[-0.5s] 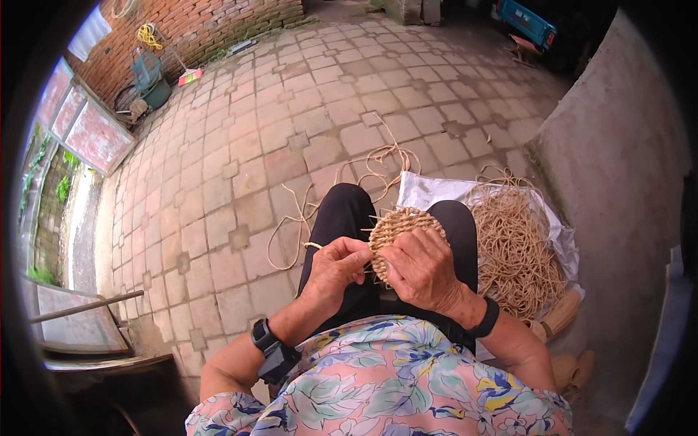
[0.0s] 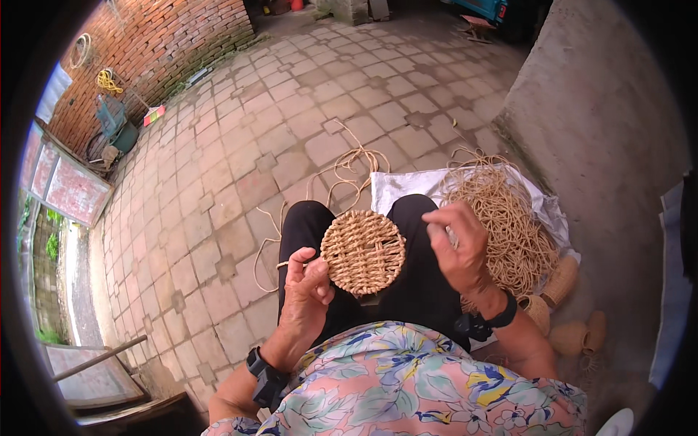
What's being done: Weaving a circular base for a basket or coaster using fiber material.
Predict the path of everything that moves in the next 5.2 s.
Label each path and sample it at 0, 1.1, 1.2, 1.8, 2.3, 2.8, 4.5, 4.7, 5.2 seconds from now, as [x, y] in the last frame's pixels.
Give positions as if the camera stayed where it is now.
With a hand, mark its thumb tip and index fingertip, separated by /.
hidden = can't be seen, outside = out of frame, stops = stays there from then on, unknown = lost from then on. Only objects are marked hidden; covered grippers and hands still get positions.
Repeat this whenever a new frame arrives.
long tan fiber cord: [280, 265] [285, 261] [285, 261] [286, 259] [282, 260] [271, 220] [266, 252] [266, 251] [272, 248]
left hand: [322, 266]/[310, 252] [339, 270]/[340, 241] [341, 271]/[341, 241] [344, 268]/[337, 243] [380, 263]/[354, 192] [331, 252]/[325, 249] [337, 253]/[332, 250] [342, 256]/[337, 250] [349, 250]/[350, 246]
right hand: [429, 231]/[426, 223] [363, 260]/[357, 256] [363, 262]/[357, 257] [356, 267]/[349, 256] [361, 244]/[356, 237] [366, 246]/[368, 240] [362, 246]/[343, 225] [357, 217]/[351, 192] [405, 214]/[388, 203]

